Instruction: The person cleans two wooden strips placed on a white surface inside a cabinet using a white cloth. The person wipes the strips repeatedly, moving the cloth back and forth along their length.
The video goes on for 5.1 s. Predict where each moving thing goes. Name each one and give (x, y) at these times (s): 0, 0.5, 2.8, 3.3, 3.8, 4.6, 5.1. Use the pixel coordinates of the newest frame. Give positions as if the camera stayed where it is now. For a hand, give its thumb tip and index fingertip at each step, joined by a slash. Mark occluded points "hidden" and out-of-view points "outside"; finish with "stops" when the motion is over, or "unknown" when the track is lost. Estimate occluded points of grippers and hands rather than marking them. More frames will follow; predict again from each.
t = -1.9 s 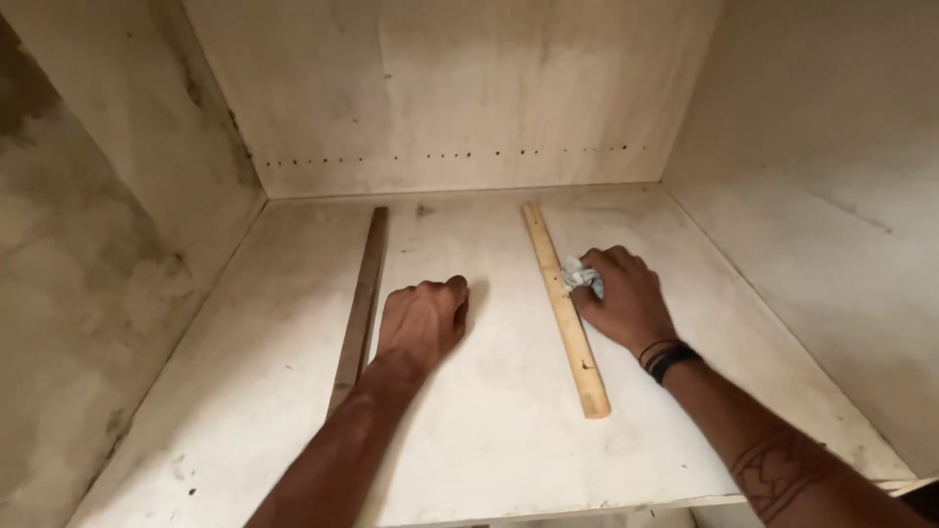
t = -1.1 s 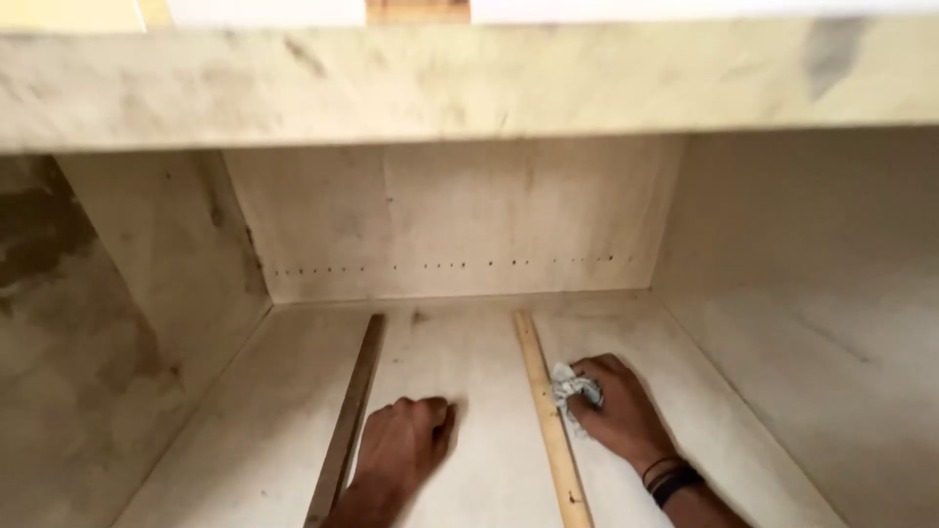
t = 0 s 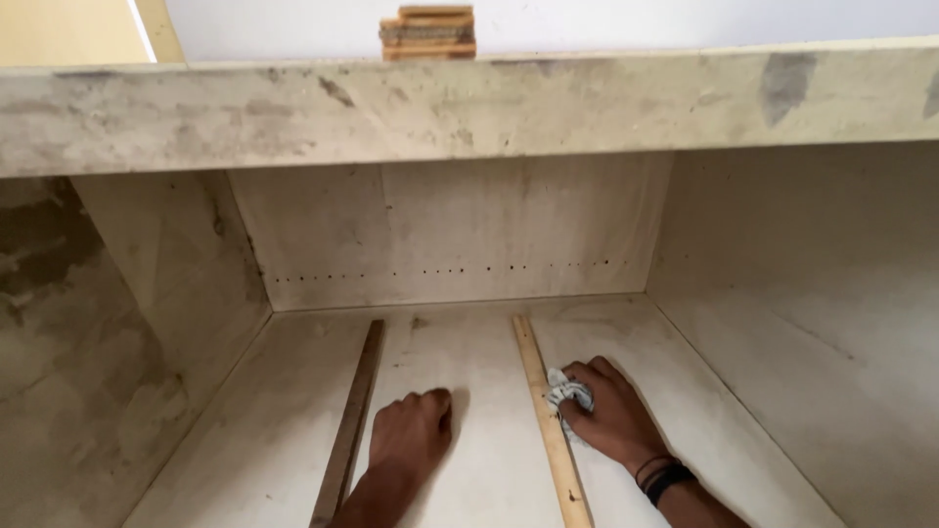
crumpled white cloth: (566, 393) (569, 399) (555, 453) (559, 425) (562, 396) (601, 377) (592, 382)
left hand: (442, 413)/(440, 417) (451, 401)/(450, 404) outside/(334, 430) unknown
right hand: (567, 404)/(565, 382) (562, 398)/(573, 383) (543, 428)/(556, 415) (549, 419)/(556, 400) (564, 394)/(564, 367) (614, 382)/(601, 365) (591, 394)/(586, 369)

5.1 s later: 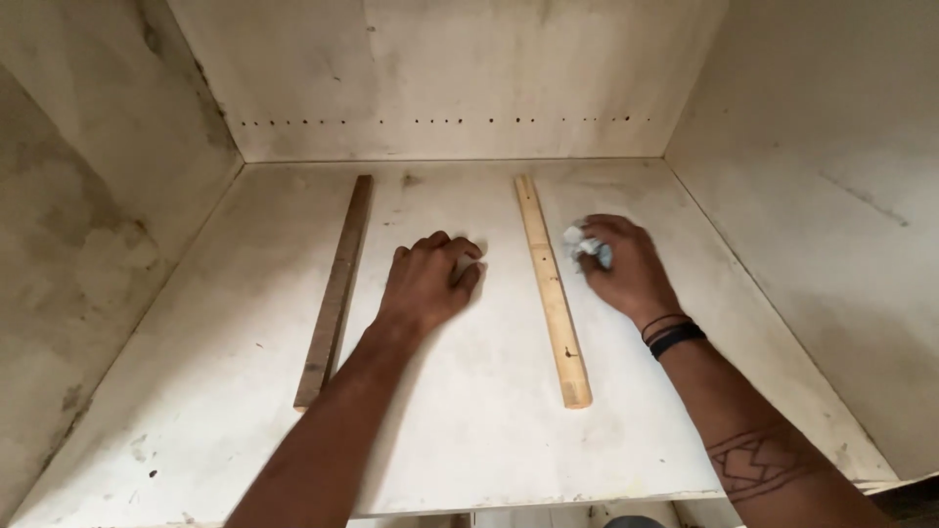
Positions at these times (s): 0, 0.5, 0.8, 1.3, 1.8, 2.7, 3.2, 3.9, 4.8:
crumpled white cloth: (588, 246) (591, 245) (569, 260) (527, 261) (419, 233) (506, 277) (465, 250) (491, 283) (442, 242)
left hand: (477, 271)/(473, 256) (472, 271)/(472, 262) (474, 275)/(470, 266) (524, 302)/(511, 221) (431, 247)/(414, 215) (503, 293)/(514, 257) (451, 271)/(459, 237) (475, 292)/(500, 278) (445, 265)/(462, 233)
right hand: (586, 258)/(584, 233) (588, 258)/(583, 234) (571, 276)/(558, 249) (537, 271)/(547, 233) (544, 254)/(537, 245) (528, 273)/(520, 267) (514, 286)/(538, 309) (511, 299)/(550, 319) (512, 300)/(551, 320)

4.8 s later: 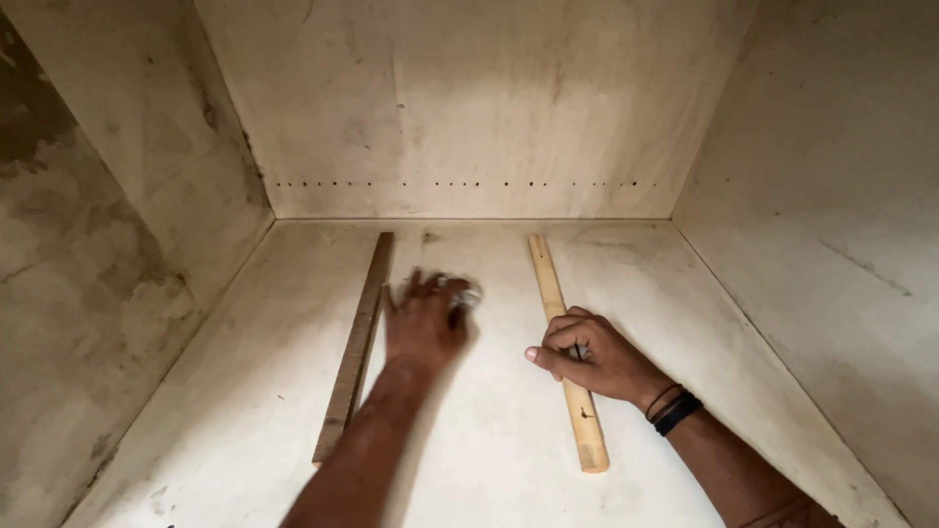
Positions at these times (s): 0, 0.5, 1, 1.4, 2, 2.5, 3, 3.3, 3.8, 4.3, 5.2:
crumpled white cloth: (462, 298) (495, 314) (507, 358) (540, 333) (587, 307) (604, 299) (628, 298) (606, 309) (537, 319) (444, 282) (526, 330)
left hand: (465, 320)/(482, 289) (488, 324)/(495, 299) (520, 313)/(514, 300) (556, 338)/(548, 285) (502, 300)/(506, 284) (503, 309)/(511, 292) (502, 316)/(513, 297) (501, 317)/(513, 297) (535, 344)/(530, 255) (448, 293)/(443, 276) (535, 358)/(530, 327)
right hand: (529, 357)/(568, 378) (530, 358)/(568, 378) (530, 355)/(537, 322) (551, 345)/(550, 304) (591, 319)/(576, 284) (619, 315)/(600, 281) (623, 311)/(626, 282) (614, 320)/(596, 312) (562, 329)/(546, 303) (579, 300)/(569, 288) (565, 315)/(552, 311)

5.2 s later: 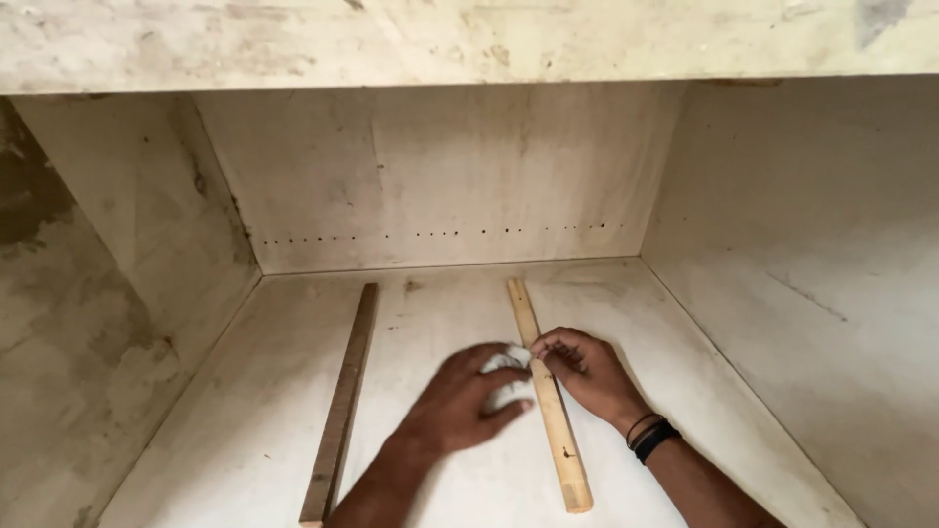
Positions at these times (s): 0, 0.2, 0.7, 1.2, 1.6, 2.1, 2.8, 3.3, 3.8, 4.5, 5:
crumpled white cloth: (509, 373) (477, 343) (506, 374) (431, 342) (469, 343) (509, 378) (490, 358) (508, 381) (450, 348) (490, 352) (519, 372)
left hand: (519, 400)/(513, 369) (490, 376)/(490, 351) (520, 399)/(513, 370) (464, 366)/(447, 342) (486, 371)/(480, 348) (528, 410)/(521, 377) (498, 388)/(497, 367) (520, 402)/(516, 375) (468, 378)/(458, 348) (461, 374)/(471, 334) (507, 401)/(505, 309)
right hand: (545, 356)/(533, 353) (543, 361)/(532, 358) (522, 383)/(526, 385) (521, 383)/(534, 394) (522, 384)/(539, 394) (525, 384)/(537, 393) (521, 385)/(535, 396) (521, 383)/(537, 395) (519, 383)/(535, 397) (519, 385)/(532, 390) (535, 394)/(523, 344)

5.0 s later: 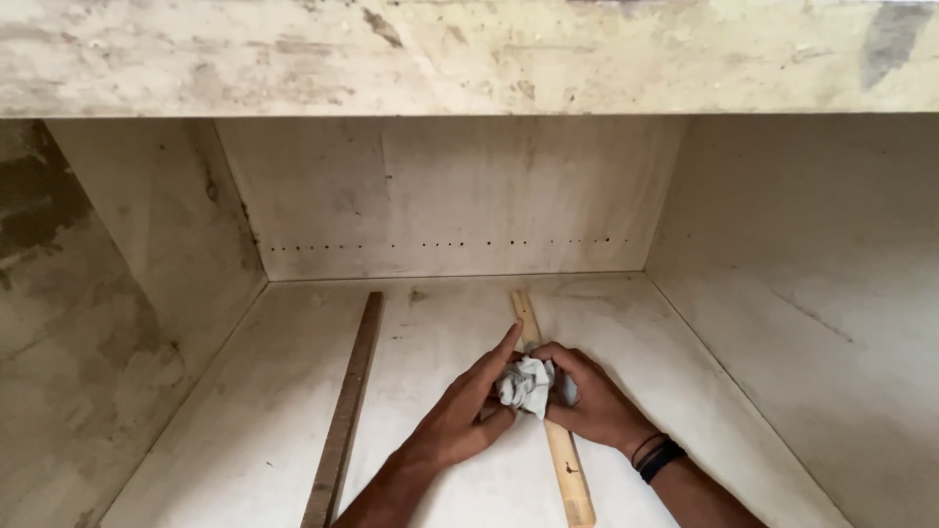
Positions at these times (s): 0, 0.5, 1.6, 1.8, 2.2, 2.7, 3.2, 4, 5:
crumpled white cloth: (527, 386) (574, 342) (558, 345) (559, 342) (554, 359) (563, 377) (587, 373) (528, 390) (509, 375)
left hand: (515, 415)/(515, 323) (515, 404)/(535, 368) (507, 404)/(530, 391) (506, 405)/(529, 392) (507, 404)/(528, 392) (507, 405)/(529, 394) (508, 405)/(530, 394) (541, 422)/(523, 333) (509, 405)/(528, 376)
right hand: (543, 408)/(531, 358) (589, 375)/(570, 339) (596, 378)/(574, 359) (596, 376)/(579, 358) (576, 388)/(554, 369) (579, 387)/(568, 371) (579, 384)/(583, 378) (525, 386)/(534, 366) (536, 375)/(528, 367)

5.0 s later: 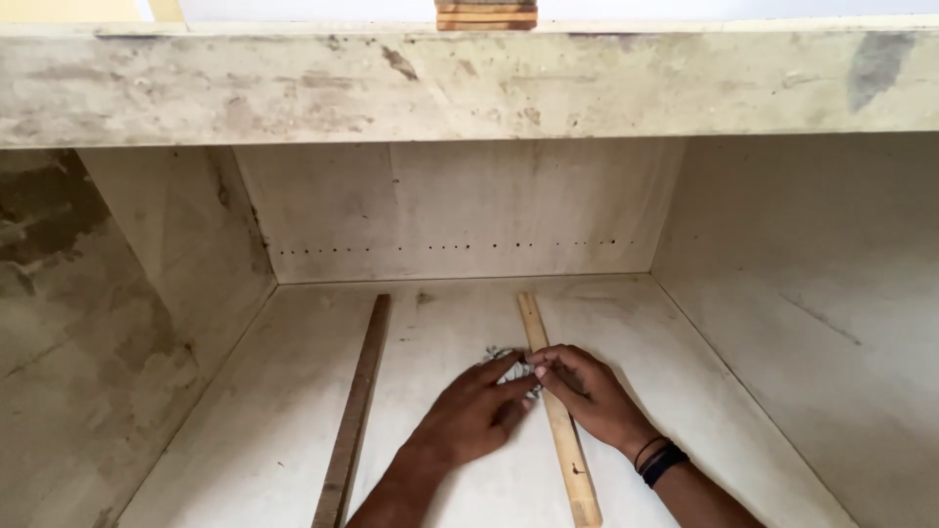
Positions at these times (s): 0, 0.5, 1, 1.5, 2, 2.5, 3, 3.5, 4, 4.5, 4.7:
crumpled white cloth: (514, 373) (468, 354) (402, 341) (428, 342) (447, 345) (518, 378) (441, 341) (457, 349) (451, 348) (510, 377) (431, 344)
left hand: (513, 402)/(532, 373) (471, 379)/(487, 352) (436, 368)/(436, 332) (452, 358)/(453, 334) (476, 367)/(473, 339) (538, 413)/(533, 364) (481, 373)/(456, 332) (481, 379)/(474, 340) (484, 376)/(479, 340) (519, 404)/(519, 366) (463, 373)/(453, 337)
right hand: (540, 373)/(532, 364) (537, 379)/(534, 381) (540, 380)/(538, 386) (541, 379)/(540, 387) (539, 382)/(539, 389) (535, 383)/(538, 388) (534, 386)/(535, 389) stops

